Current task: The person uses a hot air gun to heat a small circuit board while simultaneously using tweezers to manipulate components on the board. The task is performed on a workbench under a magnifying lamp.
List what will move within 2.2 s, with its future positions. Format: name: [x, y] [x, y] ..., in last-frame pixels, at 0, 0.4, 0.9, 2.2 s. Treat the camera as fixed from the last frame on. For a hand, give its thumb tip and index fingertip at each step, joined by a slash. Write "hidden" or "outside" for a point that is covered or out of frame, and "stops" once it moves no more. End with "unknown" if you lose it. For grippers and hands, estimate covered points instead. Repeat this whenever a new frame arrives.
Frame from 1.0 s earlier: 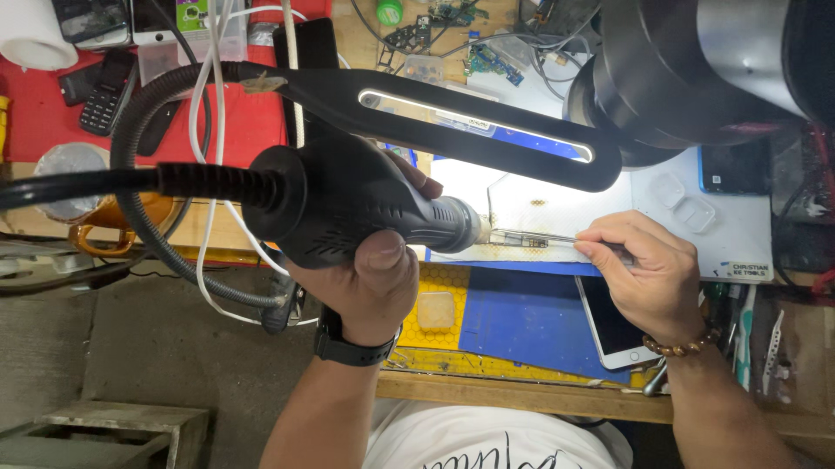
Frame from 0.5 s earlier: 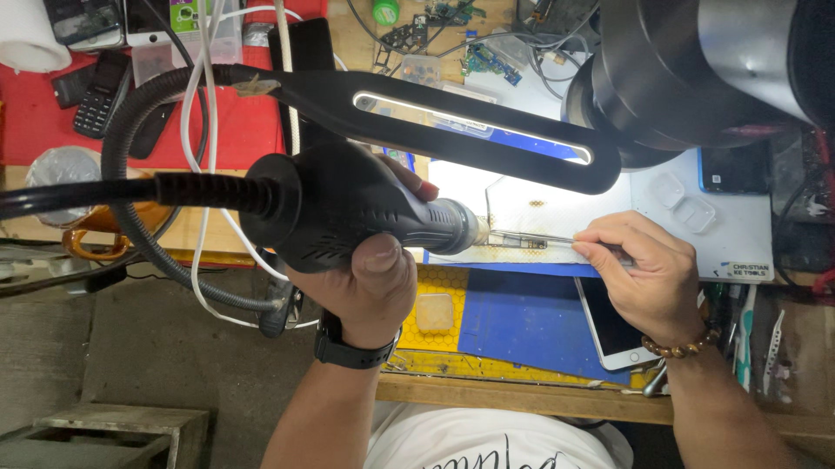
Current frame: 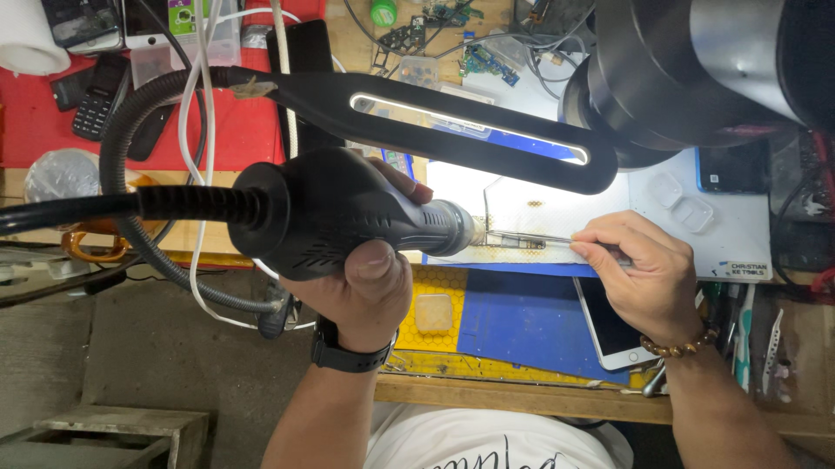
black hot air gun: [339, 214] [341, 213] [355, 211] [364, 213]
left hand: [381, 272]/[356, 172] [386, 274]/[365, 179] [396, 271]/[382, 175] [409, 271]/[391, 171]

